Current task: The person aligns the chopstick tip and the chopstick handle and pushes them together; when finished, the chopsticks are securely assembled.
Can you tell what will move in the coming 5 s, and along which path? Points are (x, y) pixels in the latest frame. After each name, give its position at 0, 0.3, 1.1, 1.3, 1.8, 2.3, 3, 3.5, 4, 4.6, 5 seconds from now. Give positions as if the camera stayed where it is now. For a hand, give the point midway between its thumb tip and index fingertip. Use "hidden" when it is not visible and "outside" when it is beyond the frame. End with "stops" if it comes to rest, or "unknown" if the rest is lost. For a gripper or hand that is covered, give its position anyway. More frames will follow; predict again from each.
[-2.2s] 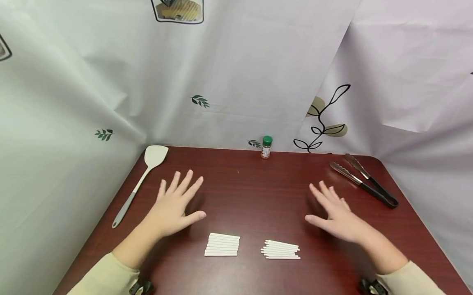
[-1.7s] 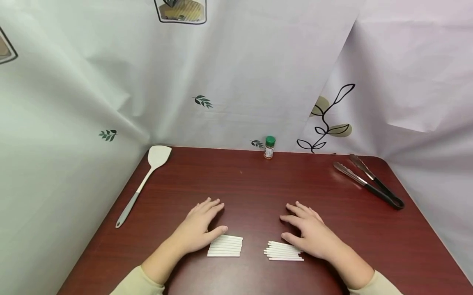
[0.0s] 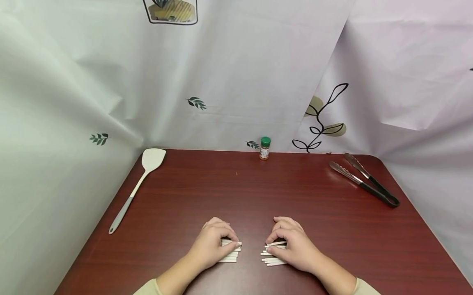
white chopstick handle: (227, 242) (235, 241) (238, 241) (239, 241) (242, 246) (241, 249) (241, 248) (242, 247) (237, 235) (221, 225) (225, 229)
white chopstick tip: (279, 243) (280, 241) (277, 242) (274, 242) (272, 248) (271, 253) (271, 252) (270, 250) (262, 233) (246, 207) (235, 200)
left hand: (235, 248) (243, 245) (246, 245) (246, 245) (249, 252) (250, 256) (250, 254) (251, 254) (241, 239) (226, 228) (225, 237)
right hand: (266, 252) (266, 247) (260, 244) (257, 248) (256, 251) (256, 256) (256, 255) (254, 255) (260, 238) (250, 202) (235, 190)

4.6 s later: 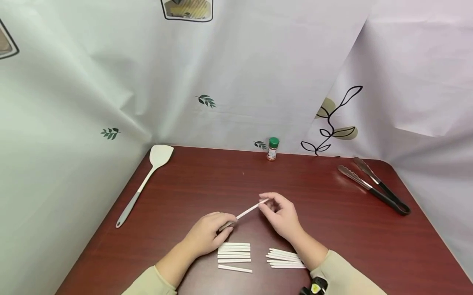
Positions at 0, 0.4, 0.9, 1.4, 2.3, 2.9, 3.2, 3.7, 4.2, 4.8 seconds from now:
white chopstick handle: (227, 225) (231, 229) (235, 224) (234, 220) (230, 214) (224, 209) stops
white chopstick tip: (253, 207) (241, 200) (238, 197) (235, 194) (232, 189) (227, 186) stops
left hand: (232, 228) (231, 236) (233, 231) (231, 227) (225, 221) (220, 219) (223, 219) (227, 224) (235, 234) (241, 243)
right hand: (257, 203) (242, 190) (232, 192) (229, 195) (226, 199) (223, 202) (228, 205) (239, 220) (246, 229) (258, 265)

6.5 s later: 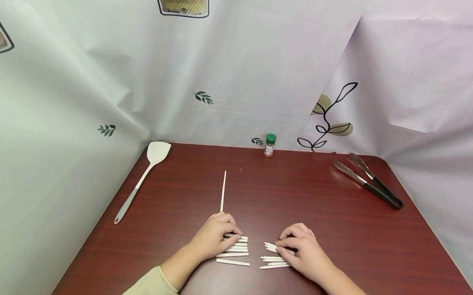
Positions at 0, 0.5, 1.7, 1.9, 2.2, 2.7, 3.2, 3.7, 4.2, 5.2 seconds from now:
white chopstick handle: (234, 236) (234, 237) (240, 233) (244, 238) (248, 243) (249, 243) (249, 245) (250, 245) (250, 245) (246, 241)
white chopstick tip: (279, 247) (280, 249) (283, 240) (282, 244) (280, 248) (279, 248) (278, 249) (278, 248) (278, 247) (274, 237)
left hand: (238, 240) (238, 243) (244, 236) (249, 242) (253, 248) (255, 249) (255, 251) (255, 251) (256, 252) (254, 246)
right hand: (273, 252) (272, 255) (273, 241) (270, 245) (267, 251) (266, 251) (266, 251) (265, 251) (264, 250) (274, 240)

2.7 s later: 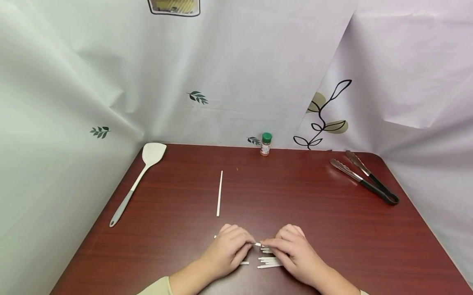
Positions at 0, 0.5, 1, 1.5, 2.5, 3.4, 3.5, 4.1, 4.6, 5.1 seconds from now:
white chopstick handle: (246, 243) (246, 245) (247, 245) (247, 245) (243, 241) (248, 231) (244, 227) (233, 214) (230, 211) (228, 208)
white chopstick tip: (276, 247) (275, 248) (275, 247) (275, 247) (271, 236) (254, 199) (249, 197) (237, 189) (230, 187) (230, 185)
left hand: (252, 249) (252, 250) (252, 251) (253, 252) (251, 246) (247, 243) (243, 237) (231, 226) (229, 221) (226, 218)
right hand: (263, 251) (263, 251) (262, 250) (261, 250) (271, 240) (251, 195) (246, 192) (233, 187) (226, 184) (226, 181)

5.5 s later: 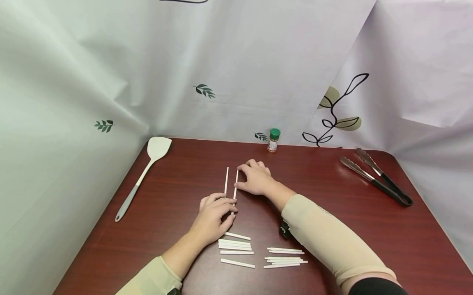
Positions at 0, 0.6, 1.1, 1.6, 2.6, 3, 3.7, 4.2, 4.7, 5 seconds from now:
left hand: (232, 216) (233, 215) (238, 222) (244, 235) (247, 252) (246, 248) stops
right hand: (232, 177) (234, 179) (246, 210) (263, 235) (266, 259) (266, 264) (265, 259) (267, 258) stops

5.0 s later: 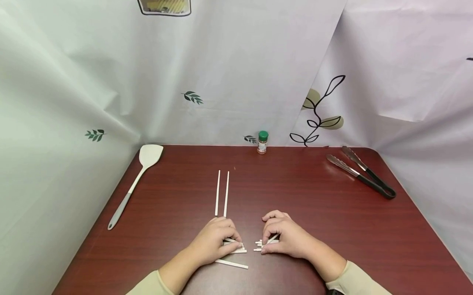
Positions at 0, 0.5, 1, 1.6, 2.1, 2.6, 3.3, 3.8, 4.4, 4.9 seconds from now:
white chopstick handle: (231, 240) (229, 236) (231, 235) (238, 238) (238, 239) (238, 239) (239, 239) (238, 238) (234, 225) (240, 227)
white chopstick tip: (273, 238) (274, 229) (271, 230) (266, 238) (265, 239) (265, 238) (266, 239) (265, 237) (263, 208) (254, 198)
left hand: (237, 248) (236, 241) (239, 238) (246, 243) (245, 244) (246, 243) (247, 244) (246, 240) (239, 226) (239, 232)
right hand: (261, 253) (259, 237) (254, 235) (249, 242) (249, 243) (249, 244) (247, 245) (248, 241) (267, 204) (256, 186)

